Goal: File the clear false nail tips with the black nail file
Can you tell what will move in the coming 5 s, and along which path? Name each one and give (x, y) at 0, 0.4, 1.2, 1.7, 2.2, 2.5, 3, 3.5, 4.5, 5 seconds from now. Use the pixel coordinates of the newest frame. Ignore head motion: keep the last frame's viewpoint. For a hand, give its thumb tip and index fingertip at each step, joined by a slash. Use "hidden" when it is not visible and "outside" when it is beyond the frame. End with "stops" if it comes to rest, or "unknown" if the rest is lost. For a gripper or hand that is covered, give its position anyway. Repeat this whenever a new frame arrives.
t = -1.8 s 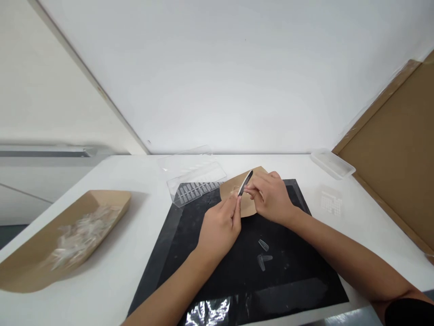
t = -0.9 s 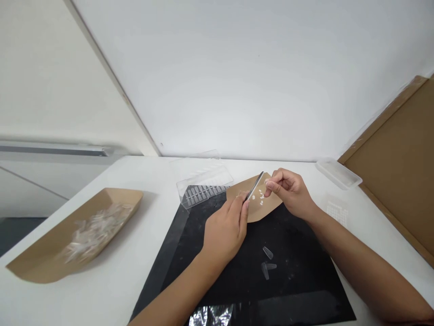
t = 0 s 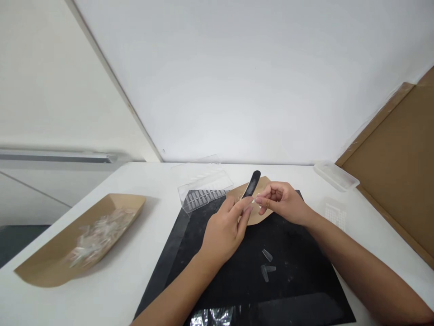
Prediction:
black nail file: (248, 191) (246, 195) (240, 191) (236, 190) (240, 192) (241, 192) (246, 196) (243, 190) (252, 202) (249, 201)
left hand: (248, 209)/(251, 200) (249, 212)/(252, 207) (246, 208)/(250, 209) (246, 208)/(249, 206) (247, 209)/(248, 205) (246, 209)/(249, 206) (245, 212)/(250, 209) (244, 208)/(252, 196) (251, 211)/(257, 209) (249, 210)/(256, 209)
right hand: (256, 203)/(261, 202) (257, 206)/(260, 207) (254, 207)/(253, 210) (254, 202)/(258, 208) (252, 207)/(255, 210) (250, 207)/(257, 206) (253, 204)/(255, 213) (257, 199)/(260, 203) (259, 201)/(261, 209) (259, 196)/(263, 205)

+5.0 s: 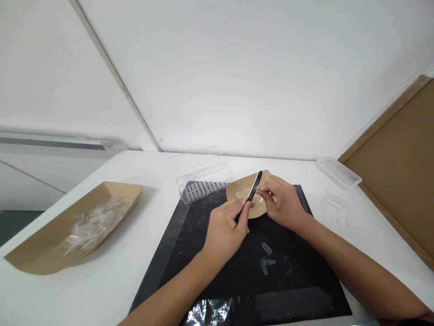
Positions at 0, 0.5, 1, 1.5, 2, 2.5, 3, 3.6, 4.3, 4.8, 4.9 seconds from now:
clear false nail tip: (257, 190) (257, 192) (256, 192) (256, 187) (259, 187) (261, 191) (270, 195) (283, 214) (282, 230) hidden hidden
left hand: (251, 204)/(257, 203) (250, 204)/(257, 205) (250, 204)/(257, 206) (250, 204)/(257, 206) (250, 206)/(257, 208) (253, 209)/(260, 212) (250, 205)/(256, 205) (253, 207)/(257, 205) (252, 207)/(255, 204) stops
right hand: (261, 190)/(265, 199) (260, 189)/(266, 198) (259, 188)/(265, 196) (261, 186)/(266, 194) (261, 186)/(267, 195) (262, 191)/(266, 197) (269, 197)/(276, 200) (284, 216)/(285, 214) (283, 226)/(282, 226) (265, 255)/(268, 244) (264, 252)/(267, 245)

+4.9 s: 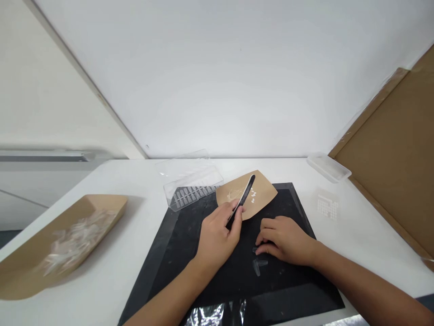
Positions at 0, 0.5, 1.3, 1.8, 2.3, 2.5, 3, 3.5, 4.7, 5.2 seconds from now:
clear false nail tip: (256, 249) (257, 248) (254, 195) (250, 191) (251, 189) (251, 191) (248, 194) (247, 196) (248, 194) (248, 198)
left hand: (240, 209)/(243, 204) (240, 210)/(244, 205) (243, 210)/(249, 210) (239, 208)/(245, 209) (241, 209)/(247, 210) (240, 208)/(246, 210) (242, 210)/(247, 213) (241, 210)/(247, 213) (241, 211)/(248, 216) (241, 213)/(246, 225)
right hand: (256, 253)/(259, 246) (256, 257)/(259, 247) (261, 197)/(257, 199) (252, 191)/(251, 195) (254, 189)/(256, 196) (254, 192)/(256, 198) (251, 193)/(254, 201) (251, 195)/(251, 200) (250, 192)/(256, 201) (251, 193)/(256, 201)

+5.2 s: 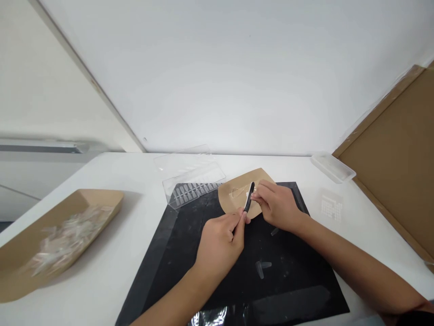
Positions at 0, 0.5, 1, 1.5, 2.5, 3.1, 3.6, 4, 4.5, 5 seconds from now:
black nail file: (247, 204) (248, 198) (249, 198) (247, 198) (245, 195) (245, 198) (250, 198) (244, 194) (239, 190) (244, 193)
left hand: (246, 213)/(250, 225) (245, 210)/(250, 220) (246, 211)/(251, 219) (245, 210)/(251, 216) (243, 208)/(248, 213) (244, 209)/(249, 215) (245, 209)/(250, 211) (241, 208)/(245, 202) (236, 208)/(247, 198) (245, 211)/(251, 206)
right hand: (256, 191)/(261, 200) (256, 190)/(262, 200) (255, 191)/(262, 201) (255, 191)/(260, 200) (253, 191)/(256, 200) (253, 191)/(257, 200) (256, 192)/(262, 202) (257, 194)/(263, 195) (256, 200)/(262, 200) (254, 206)/(260, 206)

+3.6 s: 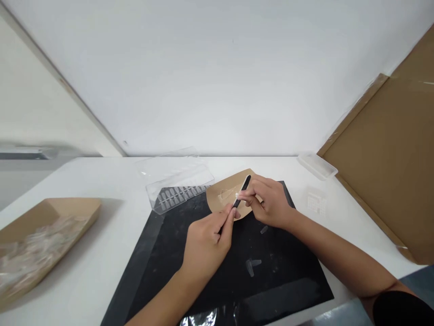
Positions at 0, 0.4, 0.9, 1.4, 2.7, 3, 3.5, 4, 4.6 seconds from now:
black nail file: (239, 198) (233, 195) (228, 191) (232, 194) (229, 191) (236, 195) stops
clear false nail tip: (239, 197) (244, 190) (242, 197) (240, 204) (238, 205) (241, 200) (239, 199) (239, 197) (240, 190)
left hand: (234, 210)/(239, 211) (230, 209)/(234, 203) (225, 209)/(236, 199) (233, 211)/(240, 206) (231, 207)/(231, 197) (233, 209)/(239, 210) (233, 211)/(241, 209) (233, 212)/(240, 212) (232, 211)/(238, 217)
right hand: (244, 192)/(250, 202) (244, 194)/(252, 195) (244, 200)/(251, 200) (242, 206)/(249, 205) (244, 205)/(238, 205) (244, 199)/(241, 201) (243, 199)/(244, 206) (242, 198)/(244, 205) (242, 195)/(244, 203)

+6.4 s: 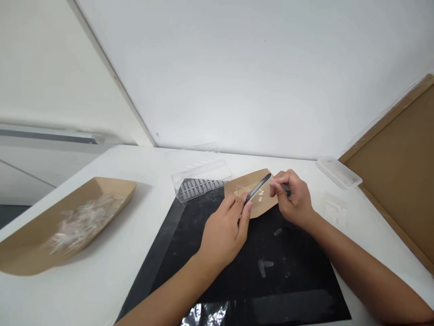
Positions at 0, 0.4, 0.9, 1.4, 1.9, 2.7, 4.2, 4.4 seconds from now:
clear false nail tip: (271, 181) (268, 185) (265, 183) (259, 186) (262, 195) (286, 212) hidden (290, 214)
left hand: (248, 205)/(252, 194) (249, 205)/(253, 199) (252, 207)/(259, 209) (250, 206)/(257, 209) (250, 207)/(255, 210) stops
right hand: (273, 183)/(273, 188) (271, 184)/(271, 190) (267, 186)/(266, 192) (261, 189)/(262, 197) (262, 195)/(265, 202) (284, 212)/(294, 217) (279, 247)/(275, 244) (270, 281)/(265, 266)

